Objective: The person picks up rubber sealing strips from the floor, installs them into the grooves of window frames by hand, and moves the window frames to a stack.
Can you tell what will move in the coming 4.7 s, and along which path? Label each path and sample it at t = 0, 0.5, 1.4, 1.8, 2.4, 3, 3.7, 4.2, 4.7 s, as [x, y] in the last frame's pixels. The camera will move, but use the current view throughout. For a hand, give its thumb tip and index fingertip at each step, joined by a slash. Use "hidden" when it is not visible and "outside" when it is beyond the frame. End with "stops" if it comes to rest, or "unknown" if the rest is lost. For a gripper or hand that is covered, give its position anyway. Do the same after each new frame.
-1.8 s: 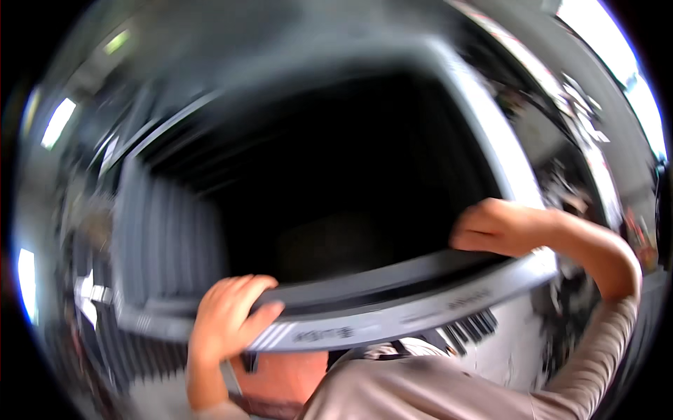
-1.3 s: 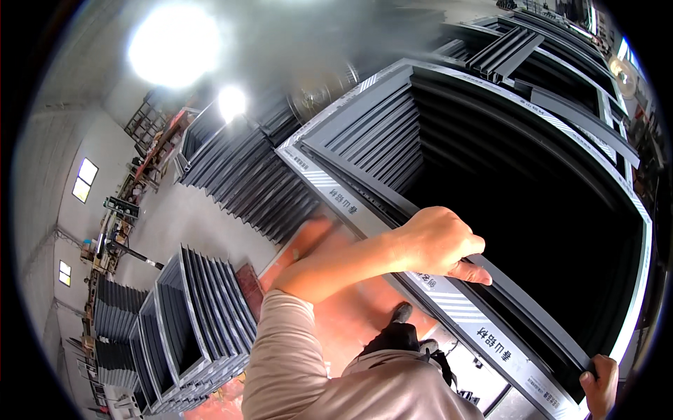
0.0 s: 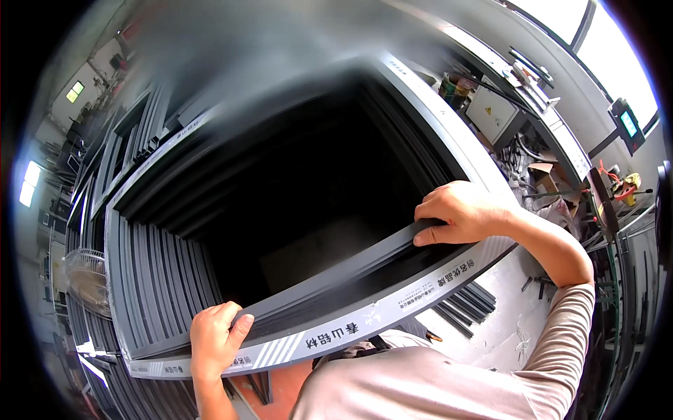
long grey sealing strip: [326, 279] [324, 286] [330, 303] [330, 298] [336, 295] [341, 294] [309, 287] [262, 288] [226, 296]
left hand: [256, 318]/[238, 318] [252, 319]/[238, 320] [257, 330]/[245, 329] [279, 338]/[259, 308] [328, 347]/[301, 298] [326, 339]/[300, 298] [342, 339]/[316, 298] [249, 349]/[215, 326] [259, 343]/[222, 316]
right hand: [420, 245]/[426, 225] [443, 304]/[423, 220] [437, 302]/[430, 246] [429, 286]/[434, 249] [411, 257]/[412, 256] [427, 261]/[432, 256] [413, 313]/[380, 261] [312, 312]/[292, 288] [139, 353]/[161, 346]

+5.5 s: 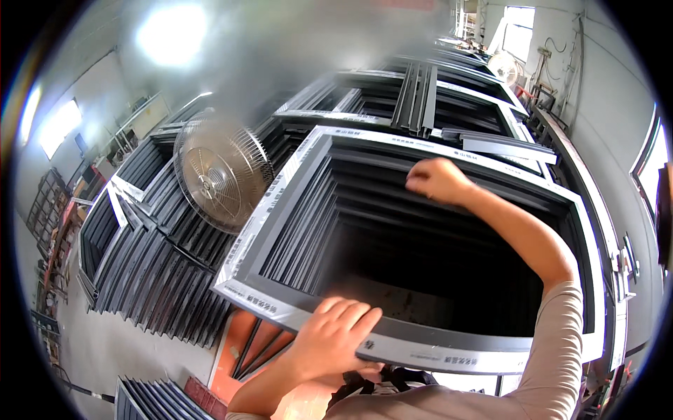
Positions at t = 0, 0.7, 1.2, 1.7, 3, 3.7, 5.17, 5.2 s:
long grey sealing strip: [405, 97] [405, 97] [406, 90] [416, 169] [459, 176] [441, 170] [429, 168] [447, 175]
left hand: [383, 363]/[376, 311] [382, 345]/[382, 317] [328, 252]/[339, 242] [361, 123]/[382, 133] [386, 144]/[392, 147] [380, 143]/[391, 152] [342, 139]/[350, 142] [328, 139]/[341, 141]
right hand: [410, 185]/[413, 182] [392, 113]/[396, 116] [401, 100]/[407, 95] [512, 249]/[510, 233] [551, 199]/[546, 199] [546, 195]/[540, 197] [539, 193]/[534, 203] [538, 193]/[533, 205]

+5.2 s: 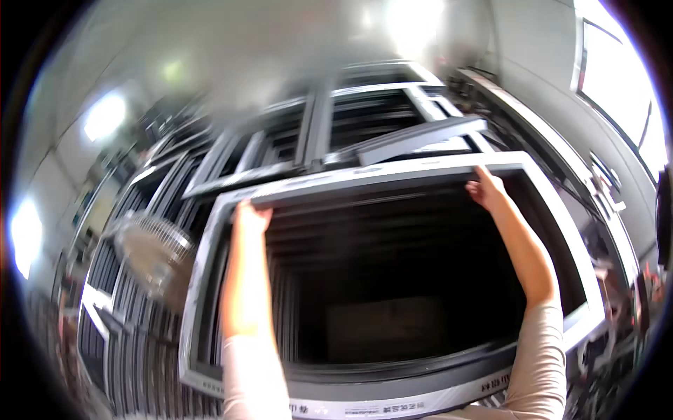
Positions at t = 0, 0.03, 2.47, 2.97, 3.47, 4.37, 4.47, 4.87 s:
grey window frame with white printed tape: [384, 278] [384, 278] outside hidden hidden outside outside outside
long grey sealing strip: [363, 186] [384, 186] hidden hidden hidden hidden hidden hidden

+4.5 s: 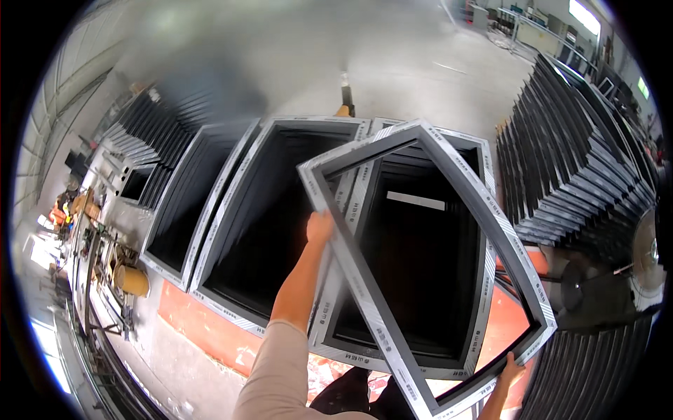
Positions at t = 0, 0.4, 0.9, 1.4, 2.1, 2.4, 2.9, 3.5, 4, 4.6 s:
grey window frame with white printed tape: [426, 262] [437, 246] [417, 244] [423, 252] [453, 274] [453, 274] hidden hidden hidden hidden
left hand: [328, 209]/[321, 217] [365, 280]/[355, 276] [330, 256]/[324, 256] [331, 256]/[326, 256] [422, 300]/[413, 289] [531, 376]/[535, 369] [573, 355]/[575, 352] unknown
right hand: [509, 353]/[516, 358] [473, 363]/[475, 366] [408, 378]/[413, 374] [412, 379]/[413, 375] [436, 390]/[431, 387] [510, 417]/[508, 415] outside unknown

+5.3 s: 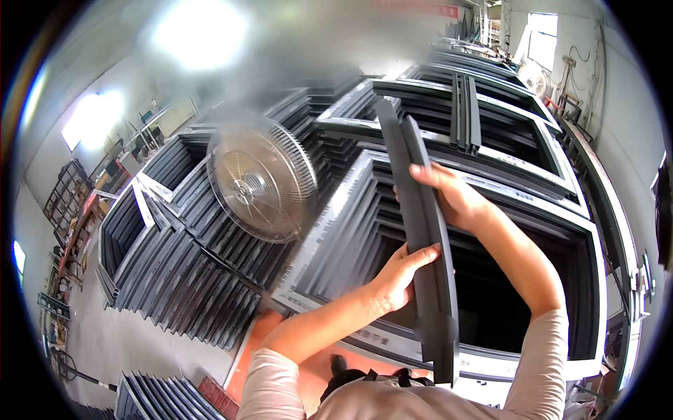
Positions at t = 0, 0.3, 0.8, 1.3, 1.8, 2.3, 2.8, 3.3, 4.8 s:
short grey sealing strip: [436, 236] [376, 240] [433, 201] [345, 240] [324, 242] [378, 234] [376, 237] [359, 237] [342, 240]
short grey sealing strip: [424, 231] [327, 224] [231, 226] [240, 228] [271, 229] [261, 215] [273, 234] [256, 237] [276, 230]
short grey sealing strip: [413, 210] [325, 213] [246, 245] [255, 246] [287, 250] [269, 236] [282, 252] [273, 255] [282, 248]
left hand: [437, 247]/[442, 245] [368, 237]/[378, 238] [283, 224]/[293, 226] [268, 267]/[279, 269] [299, 268]/[305, 270] [279, 245]/[284, 250] [285, 238]/[294, 243] [281, 243]/[290, 248] [275, 250]/[285, 251]
right hand: [416, 177]/[407, 178] [381, 248]/[381, 242] [450, 220]/[447, 182] [354, 244]/[343, 236] [330, 241]/[334, 227] [373, 233]/[371, 244] [372, 234]/[371, 243] [354, 234]/[357, 237] [339, 229]/[344, 246]

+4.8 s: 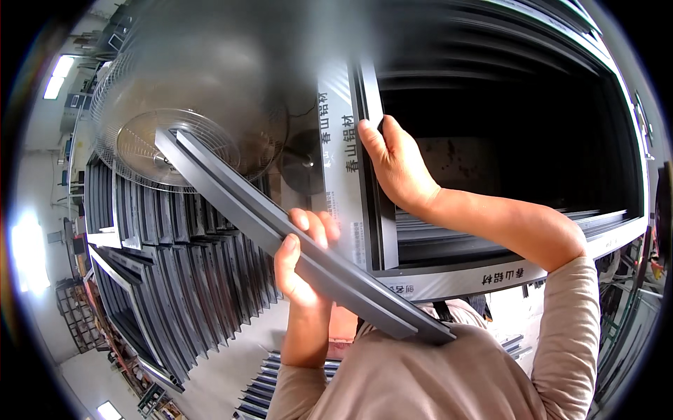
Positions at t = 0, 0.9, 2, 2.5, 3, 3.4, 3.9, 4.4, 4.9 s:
short grey sealing strip: [375, 142] [368, 149] [366, 114] stops
short grey sealing strip: [284, 239] [281, 241] [318, 240] [508, 117] [634, 185] hidden [646, 182] [653, 189] [650, 188]
short grey sealing strip: [313, 249] [313, 248] [249, 285] [277, 218] [621, 158] [635, 159] [646, 172] [636, 162] [634, 153]
left hand: [291, 240]/[305, 225] [296, 237]/[311, 221] [270, 261]/[306, 210] [309, 222]/[319, 176] [629, 139]/[608, 127] [631, 163]/[631, 147] [641, 157]/[642, 140] [634, 149]/[629, 157] [632, 136]/[626, 143]
right hand: [359, 125]/[374, 145] [349, 149]/[371, 150] [403, 311]/[403, 268] [542, 217]/[553, 175] [627, 209]/[626, 180] unknown

